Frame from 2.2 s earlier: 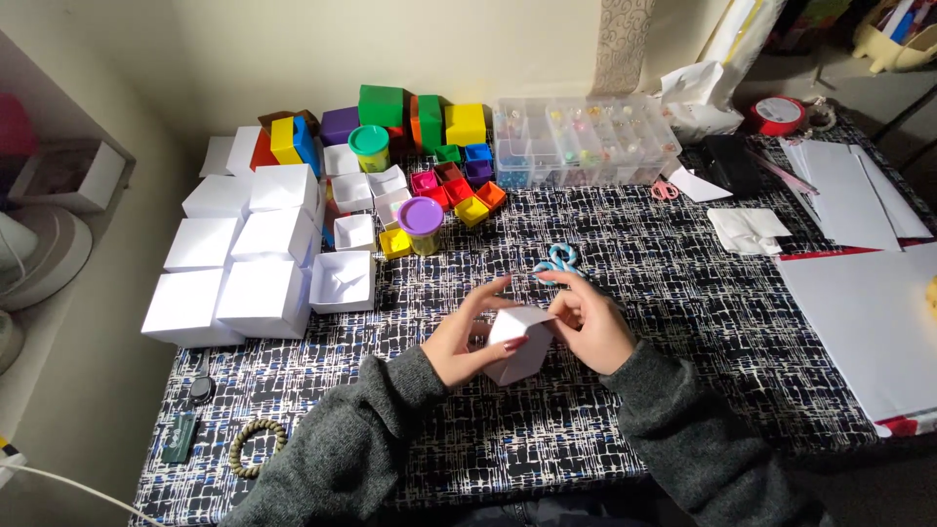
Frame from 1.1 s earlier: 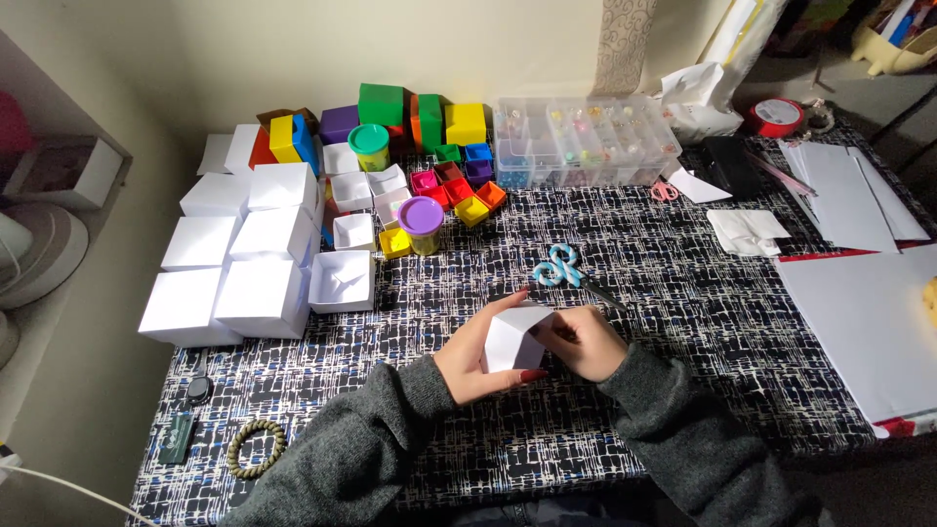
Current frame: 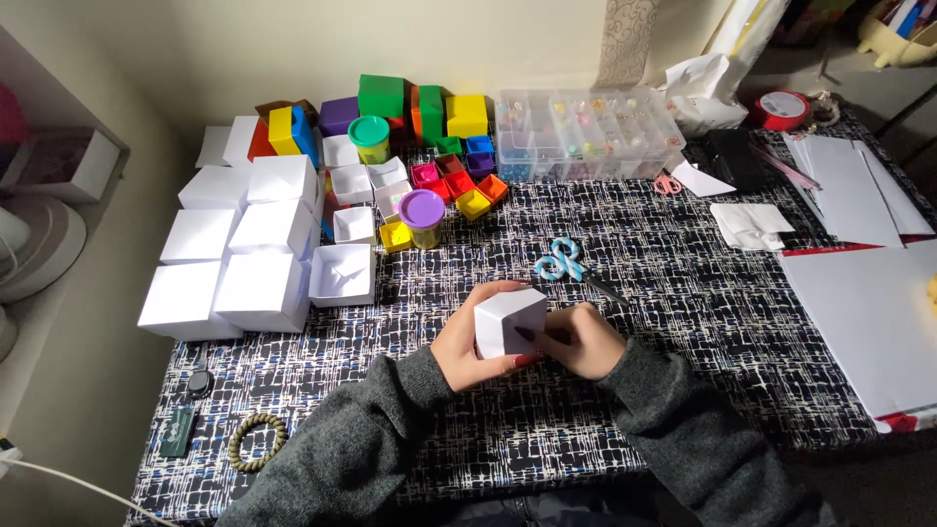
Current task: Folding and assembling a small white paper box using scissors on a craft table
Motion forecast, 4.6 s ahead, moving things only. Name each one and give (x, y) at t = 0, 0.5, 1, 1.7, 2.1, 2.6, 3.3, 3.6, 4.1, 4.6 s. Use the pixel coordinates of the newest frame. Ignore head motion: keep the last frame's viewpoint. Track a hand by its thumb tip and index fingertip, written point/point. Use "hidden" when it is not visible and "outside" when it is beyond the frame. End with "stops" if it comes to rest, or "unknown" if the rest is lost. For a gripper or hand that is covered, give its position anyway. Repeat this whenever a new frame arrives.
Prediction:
small white paper box: (509, 322) (514, 322) (515, 331) (520, 320) (510, 316) (515, 324) (520, 326) (520, 338) (521, 306) (510, 302)
left hand: (531, 360)/(518, 282) (530, 361)/(522, 283) (528, 362)/(526, 288) (504, 361)/(516, 285) (503, 328)/(510, 290) (491, 317)/(509, 306) (501, 308)/(522, 308) (501, 306)/(524, 341) (509, 320)/(505, 287) (485, 319)/(481, 270)
right hand: (529, 341)/(543, 356) (531, 324)/(542, 344) (532, 314)/(523, 330) (543, 311)/(543, 330) (537, 327)/(551, 342) (522, 333)/(526, 323) (545, 329)/(535, 277) (541, 335)/(525, 295) (547, 312)/(544, 280) (533, 326)/(535, 315)

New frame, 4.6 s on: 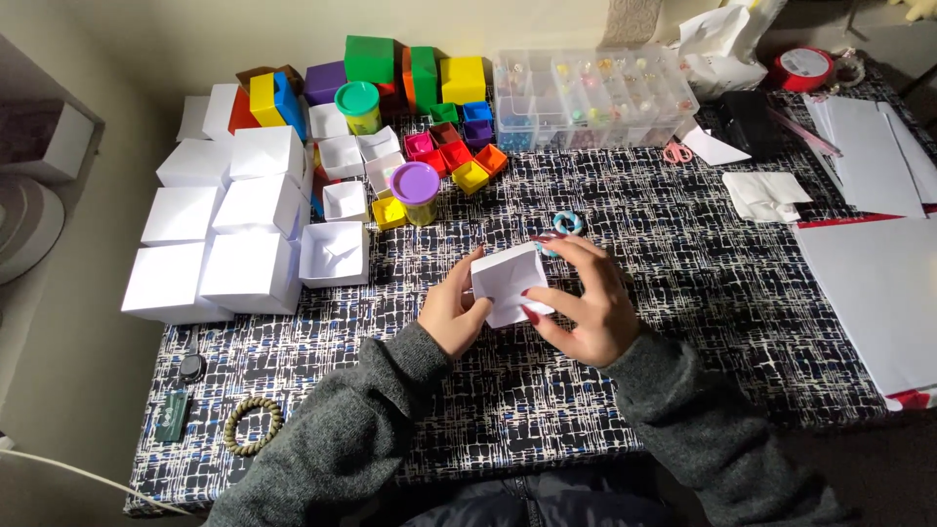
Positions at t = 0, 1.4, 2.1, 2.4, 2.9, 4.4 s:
left hand: (485, 301)/(481, 249) (502, 316)/(487, 293) (493, 320)/(487, 294) (494, 313)/(485, 305) (501, 306)/(490, 300) (500, 291)/(482, 296)

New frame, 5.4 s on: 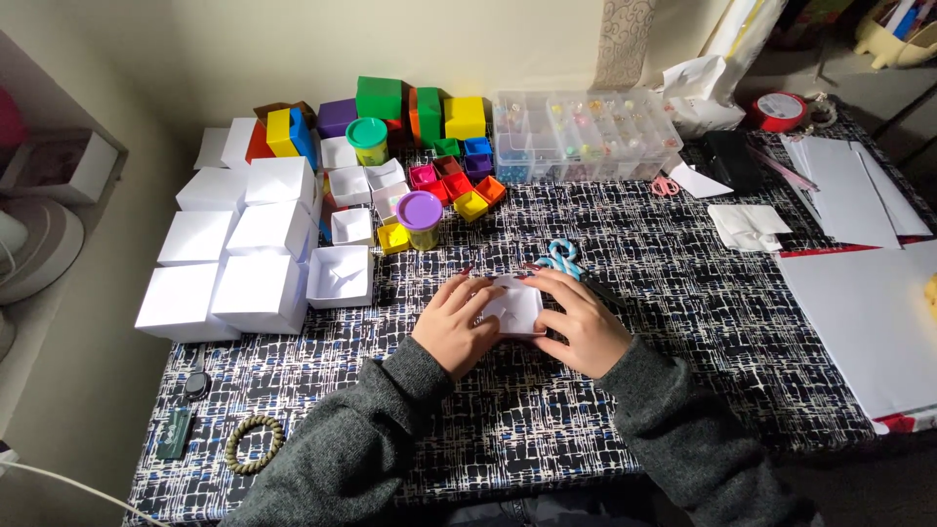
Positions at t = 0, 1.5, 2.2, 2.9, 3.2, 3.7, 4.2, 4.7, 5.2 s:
left hand: (506, 325)/(487, 324) (521, 329)/(507, 327) (509, 317)/(494, 322) (510, 324)/(496, 329) (513, 329)/(500, 334) (519, 340)/(502, 332) (511, 327)/(489, 324) (513, 330)/(492, 331) (520, 338)/(499, 335)
right hand: (533, 333)/(542, 328) (532, 334)/(531, 337) (535, 327)/(542, 328) (531, 334)/(538, 337) (528, 333)/(531, 336) (531, 343)/(529, 347) (537, 347)/(540, 343) stops

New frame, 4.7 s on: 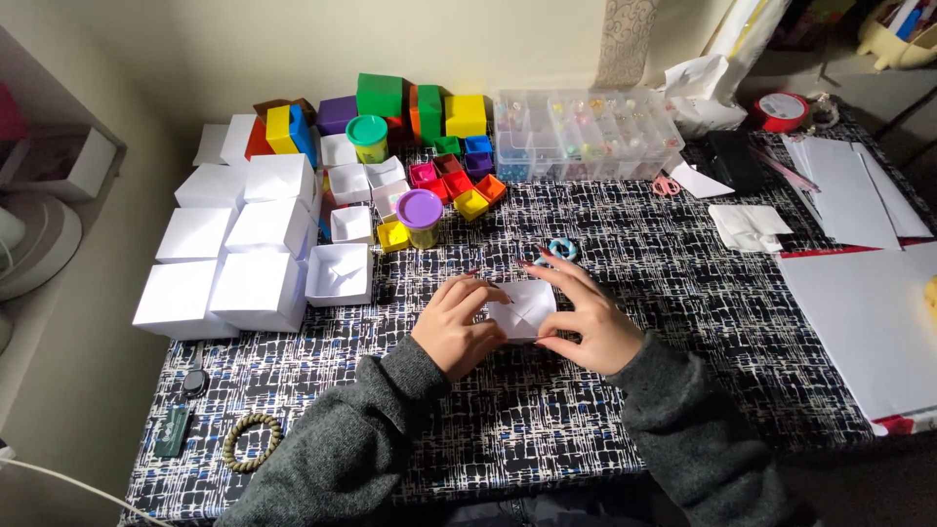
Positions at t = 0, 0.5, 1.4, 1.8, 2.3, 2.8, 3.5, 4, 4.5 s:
left hand: (512, 330)/(492, 331) (520, 338)/(499, 335) (519, 330)/(493, 331) (520, 330)/(493, 330) (526, 342)/(504, 338) (511, 339)/(496, 317) (504, 354)/(507, 294) (498, 348)/(505, 309) (505, 343)/(502, 296)
right hand: (540, 338)/(545, 333) (544, 343)/(542, 339) (531, 343)/(536, 339) (531, 336)/(537, 335) (533, 350)/(533, 352) (534, 355)/(543, 351) (523, 350)/(525, 322) (523, 347)/(525, 325) (527, 344)/(515, 306)

